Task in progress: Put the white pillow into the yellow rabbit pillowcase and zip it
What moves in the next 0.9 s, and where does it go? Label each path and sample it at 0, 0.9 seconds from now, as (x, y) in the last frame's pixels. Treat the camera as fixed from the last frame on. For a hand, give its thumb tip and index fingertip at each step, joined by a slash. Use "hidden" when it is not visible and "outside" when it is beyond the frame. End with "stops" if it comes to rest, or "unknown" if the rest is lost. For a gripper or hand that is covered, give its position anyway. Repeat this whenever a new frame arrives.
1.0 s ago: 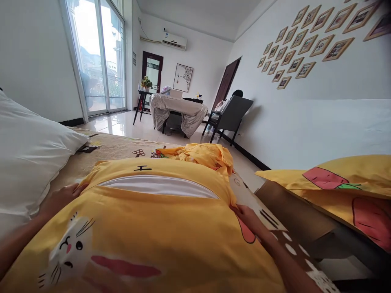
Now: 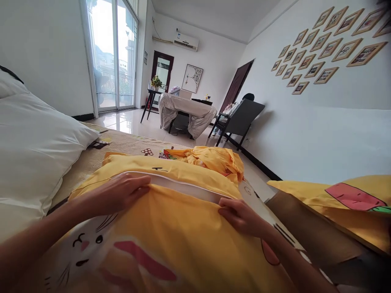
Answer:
white pillow: (180, 188) (176, 181)
left hand: (150, 187)/(141, 195) (134, 177)/(133, 180)
right hand: (218, 208)/(226, 217) (227, 201)/(225, 205)

